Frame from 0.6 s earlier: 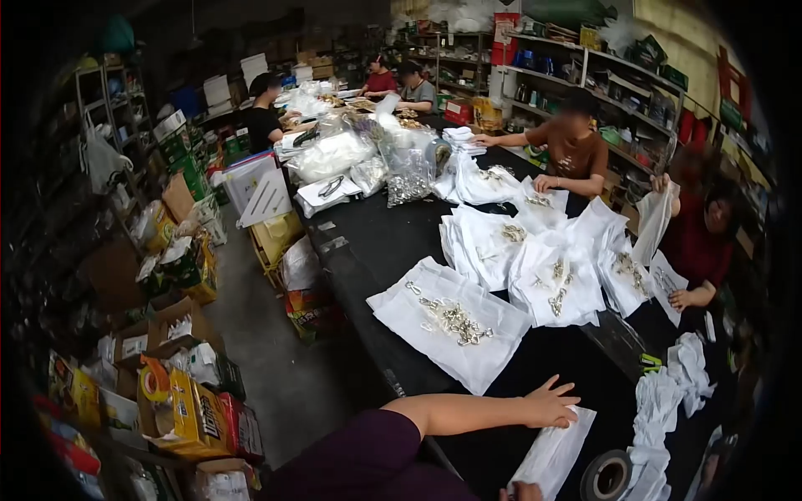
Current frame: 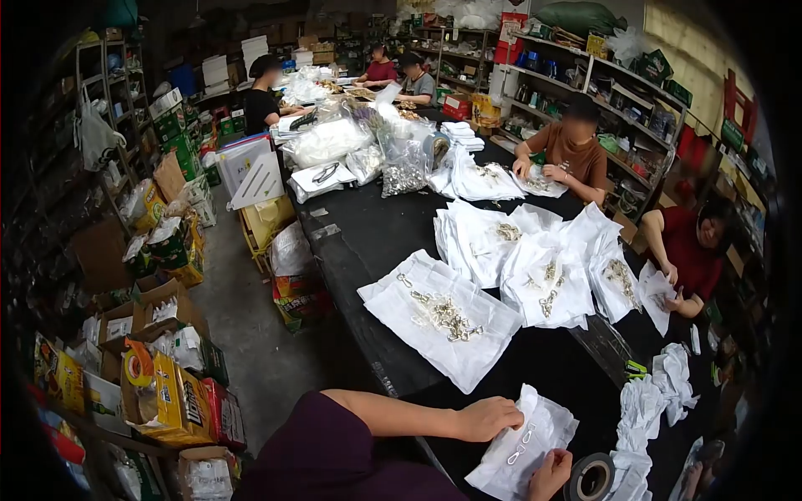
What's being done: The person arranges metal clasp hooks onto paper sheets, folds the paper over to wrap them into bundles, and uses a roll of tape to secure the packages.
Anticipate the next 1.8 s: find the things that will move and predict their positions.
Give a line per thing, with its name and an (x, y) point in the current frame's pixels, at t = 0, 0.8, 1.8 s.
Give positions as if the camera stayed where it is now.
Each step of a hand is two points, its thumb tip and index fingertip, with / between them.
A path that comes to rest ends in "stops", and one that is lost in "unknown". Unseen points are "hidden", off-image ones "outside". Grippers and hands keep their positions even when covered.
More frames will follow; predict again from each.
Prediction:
white paper sheet with metal clasp hooks: (523, 446) (513, 448) (506, 431)
left hand: (507, 432)/(511, 431) (486, 410)/(492, 410) (477, 390)/(484, 381)
right hand: (554, 447)/(555, 446) (552, 490)/(566, 484) (539, 476)/(558, 468)

